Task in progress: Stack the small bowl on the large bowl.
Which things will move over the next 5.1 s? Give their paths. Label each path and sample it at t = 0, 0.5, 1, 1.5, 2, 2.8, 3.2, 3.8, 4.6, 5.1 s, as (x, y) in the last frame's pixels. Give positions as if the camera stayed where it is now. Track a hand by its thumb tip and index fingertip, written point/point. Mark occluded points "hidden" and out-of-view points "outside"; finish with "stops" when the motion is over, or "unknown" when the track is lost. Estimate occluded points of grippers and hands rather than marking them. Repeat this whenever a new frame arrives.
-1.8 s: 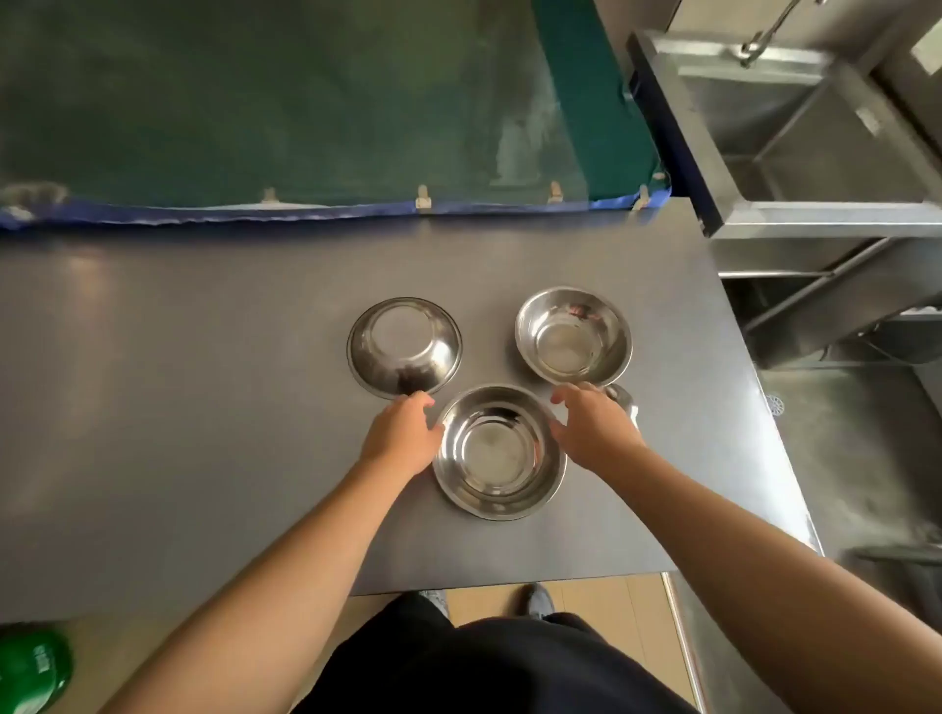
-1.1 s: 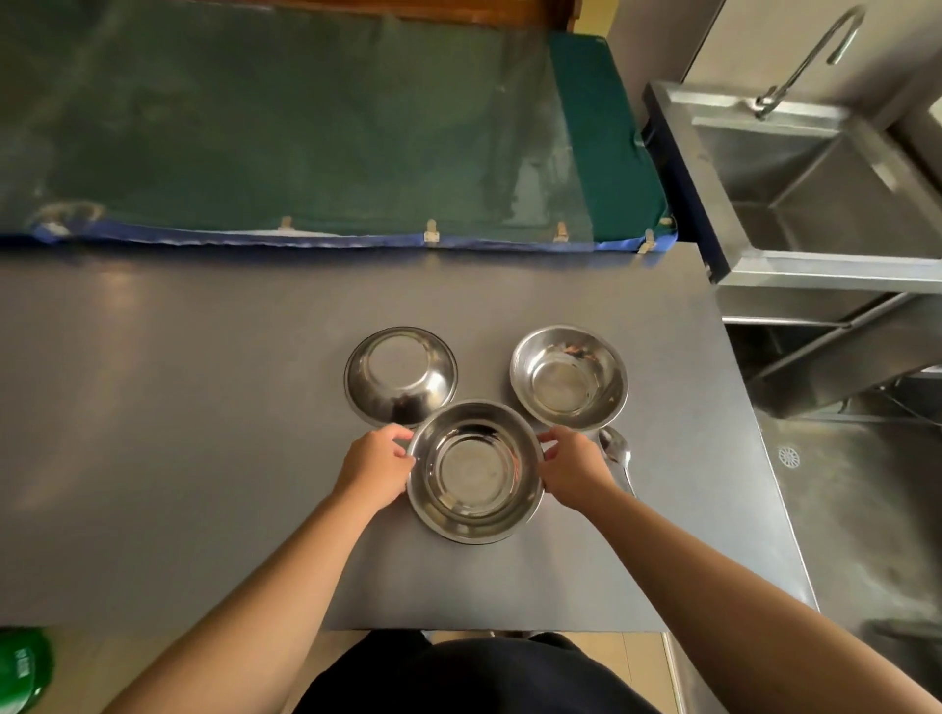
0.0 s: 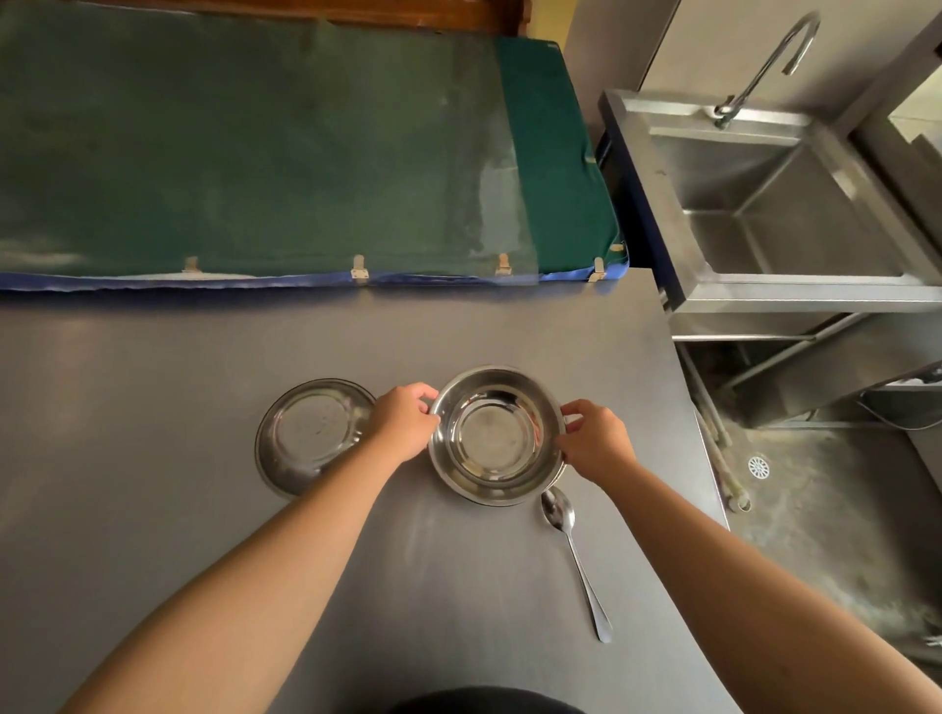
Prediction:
stainless steel bowl: (497, 436) (509, 436) (508, 442) (517, 436) (517, 436) (517, 436) (517, 436) (517, 436) hidden hidden
stainless steel bowl: (316, 436) (316, 436) (316, 436) (316, 436) (317, 439) (312, 447) (301, 422) (363, 406) (505, 432) (513, 436)
left hand: (430, 419)/(442, 403) (449, 425)/(459, 407) (456, 431)/(455, 408) (324, 427)/(312, 411) (277, 438)/(249, 432) (270, 414)/(266, 441) (222, 393)/(248, 418) (295, 423)/(297, 394) (451, 426)/(446, 403) (458, 431)/(454, 409)
right hand: (567, 441)/(558, 419) (576, 439)/(571, 417) (578, 440)/(571, 419) (429, 398)/(439, 371) (334, 436)/(378, 406) (343, 416)/(360, 431) (356, 382)/(359, 402) (412, 408)/(437, 376) (559, 448)/(566, 423) (565, 445)/(572, 423)

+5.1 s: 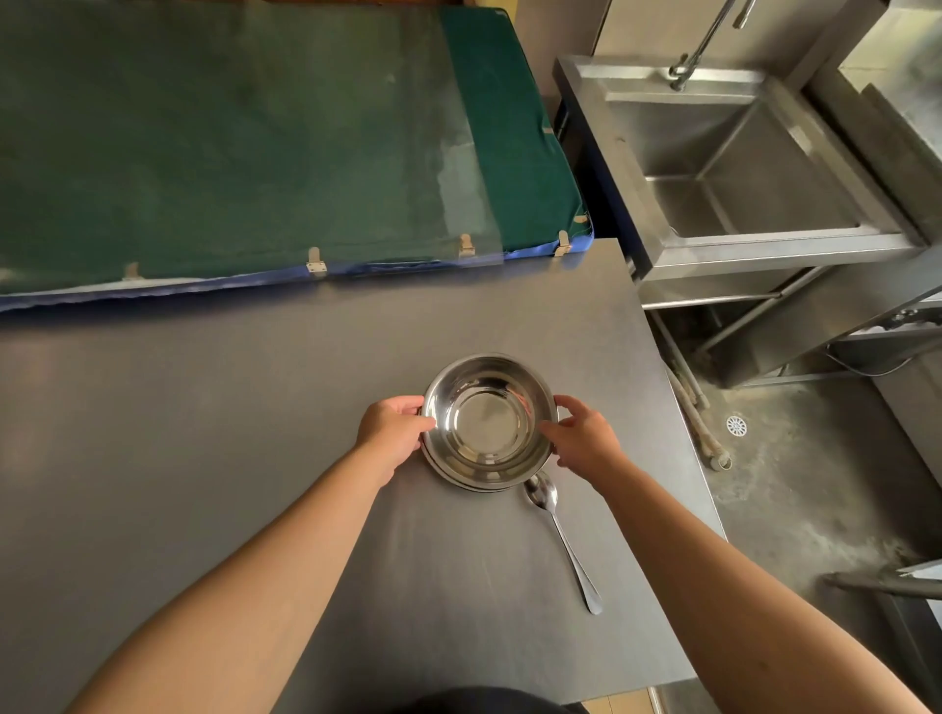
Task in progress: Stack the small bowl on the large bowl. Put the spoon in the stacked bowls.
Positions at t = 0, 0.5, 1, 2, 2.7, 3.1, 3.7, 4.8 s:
stainless steel bowl: (489, 420) (484, 424) (483, 426) (453, 488) (453, 488) (453, 488) (452, 489) (492, 463)
metal spoon: (564, 540) (564, 540) (564, 540) (556, 537) (459, 514) (454, 512) (470, 515) (509, 503)
left hand: (431, 421)/(425, 399) (425, 435)/(414, 393) (422, 442)/(418, 402) (387, 505)/(387, 459) (394, 503)/(375, 463) (392, 502)/(374, 465) (390, 482)/(380, 446) (417, 430)/(427, 408)
right hand: (541, 424)/(547, 402) (538, 442)/(545, 410) (554, 483)/(563, 473) (561, 539)/(556, 541) (489, 532)/(479, 534) (482, 529)/(472, 531) (516, 487)/(526, 469) (575, 499)/(573, 480)

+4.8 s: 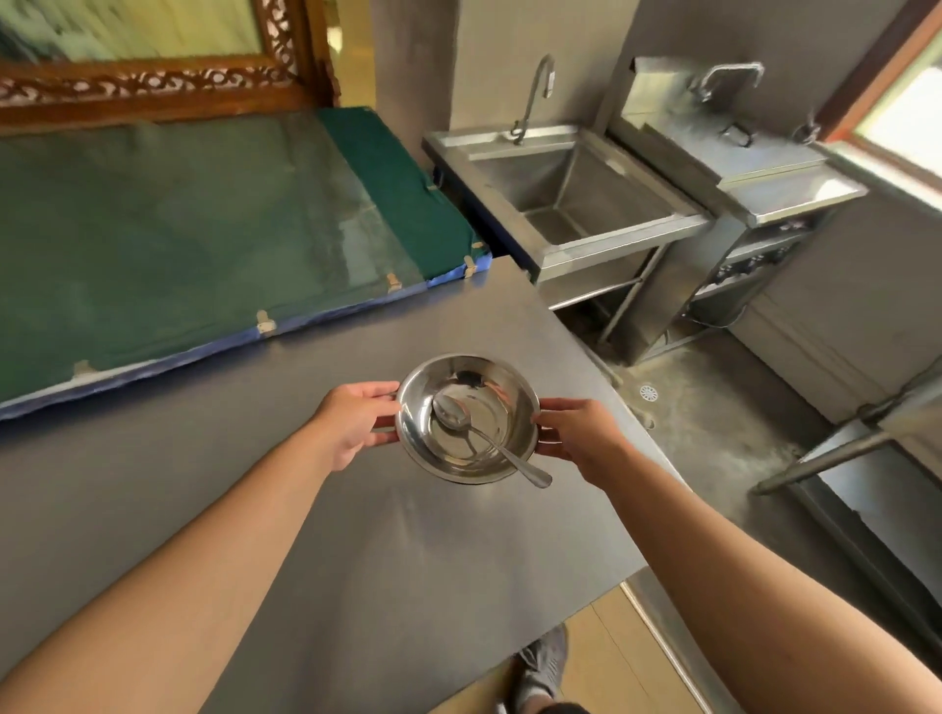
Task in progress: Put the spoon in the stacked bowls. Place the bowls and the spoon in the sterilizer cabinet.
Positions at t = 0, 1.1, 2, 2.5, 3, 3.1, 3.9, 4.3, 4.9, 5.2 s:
stainless steel bowl: (468, 418) outside outside hidden hidden hidden hidden hidden hidden hidden
metal spoon: (490, 440) outside outside hidden hidden hidden hidden hidden hidden hidden
left hand: (404, 407)/(406, 391) outside outside unknown
right hand: (536, 420)/(530, 410) outside unknown

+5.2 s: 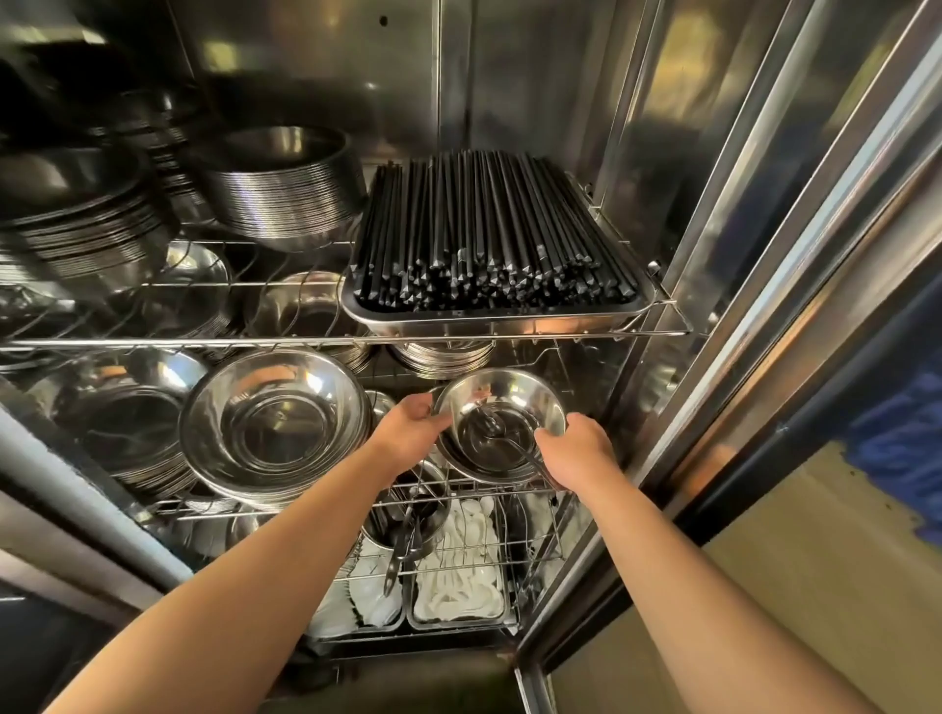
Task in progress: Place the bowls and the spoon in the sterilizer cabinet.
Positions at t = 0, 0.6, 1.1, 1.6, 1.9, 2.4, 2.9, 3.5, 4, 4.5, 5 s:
metal spoon: (509, 437) (504, 432) (498, 437) (504, 455) (468, 504) (445, 554) (432, 534) (416, 540) hidden hidden hidden
left hand: (454, 410)/(443, 401) (402, 531)/(395, 472) (387, 559)/(368, 482) (380, 565)/(367, 486) (379, 565)/(367, 488) (377, 563)/(365, 488) (382, 561)/(365, 488) (380, 561)/(365, 486) (383, 556)/(370, 489) (462, 504)/(443, 439) (496, 492)/(457, 415)
right hand: (541, 425)/(563, 424) (521, 437)/(529, 445) (527, 450)/(527, 445) (520, 461)/(529, 487) (493, 515)/(490, 530) (469, 569)/(478, 585) (453, 547)/(452, 546) (427, 553)/(430, 532) (445, 546)/(452, 536) (508, 494)/(525, 441) (514, 506)/(552, 408)

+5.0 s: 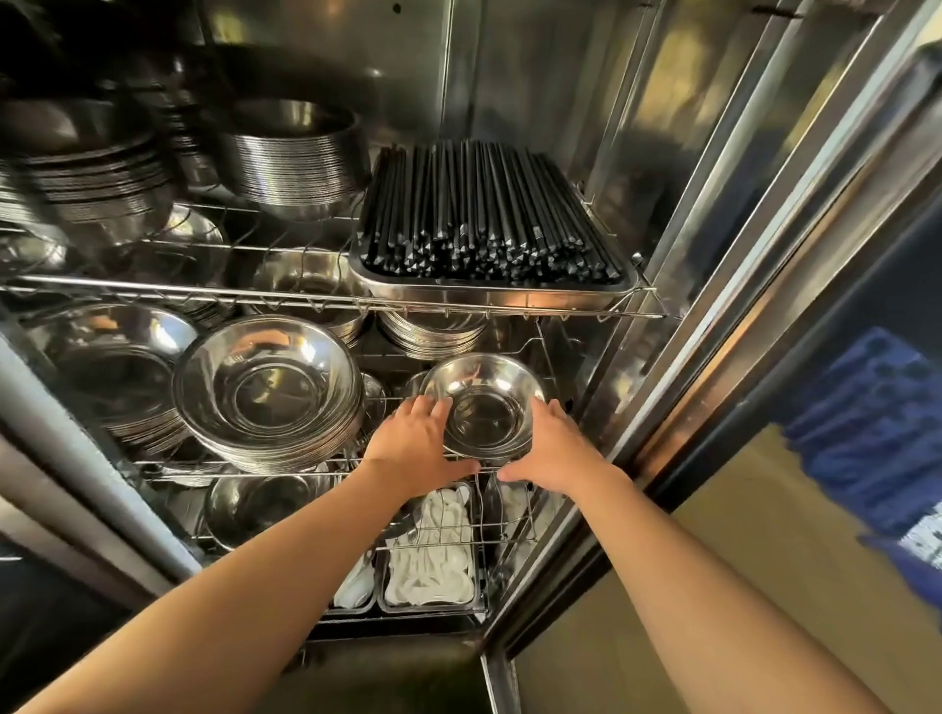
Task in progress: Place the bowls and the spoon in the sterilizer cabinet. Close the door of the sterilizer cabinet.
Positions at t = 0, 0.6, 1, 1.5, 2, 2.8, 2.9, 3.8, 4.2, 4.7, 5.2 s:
stainless steel bowl: (483, 405) (453, 411) (434, 412) (435, 412) (433, 412) (441, 411) stops
glass sterilizer cabinet door: (824, 501) (824, 501) (824, 501) (824, 501) (824, 501) (824, 501) (824, 501) (824, 501) outside outside outside
left hand: (479, 465)/(445, 392) (446, 469)/(413, 399) (421, 468)/(396, 412) (420, 467)/(398, 415) (429, 496)/(403, 432) (395, 501)/(385, 457) (389, 514)/(393, 481) unknown
right hand: (496, 478)/(536, 390) (469, 474)/(501, 403) (448, 474)/(476, 413) (449, 475)/(484, 404) (446, 480)/(483, 381) (465, 487)/(479, 441) (481, 513)/(493, 485) unknown

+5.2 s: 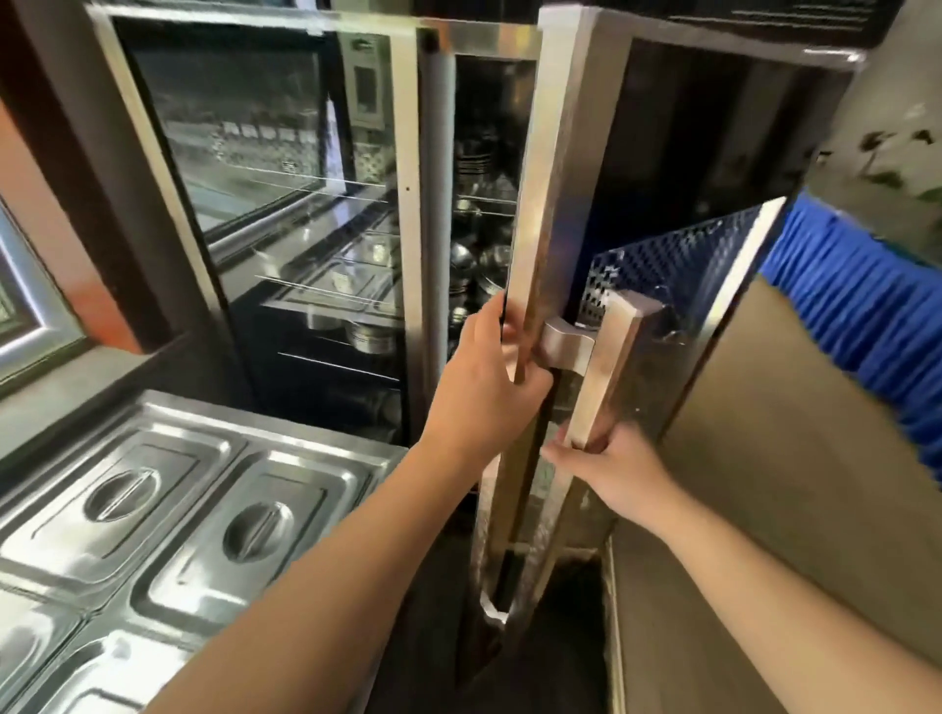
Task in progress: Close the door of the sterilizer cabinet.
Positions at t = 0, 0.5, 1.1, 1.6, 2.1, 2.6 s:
glass sterilizer cabinet door: (648, 324) (595, 269) (589, 264) (581, 257) (563, 246) (553, 238)
left hand: (548, 359)/(530, 317) (436, 265)/(429, 243) (413, 262)/(401, 219) (420, 259)/(404, 221) (423, 265)/(403, 222) (415, 262)/(405, 219)
right hand: (541, 452)/(551, 449) (432, 348)/(439, 344) (418, 277)/(432, 287) (425, 267)/(432, 276) stops

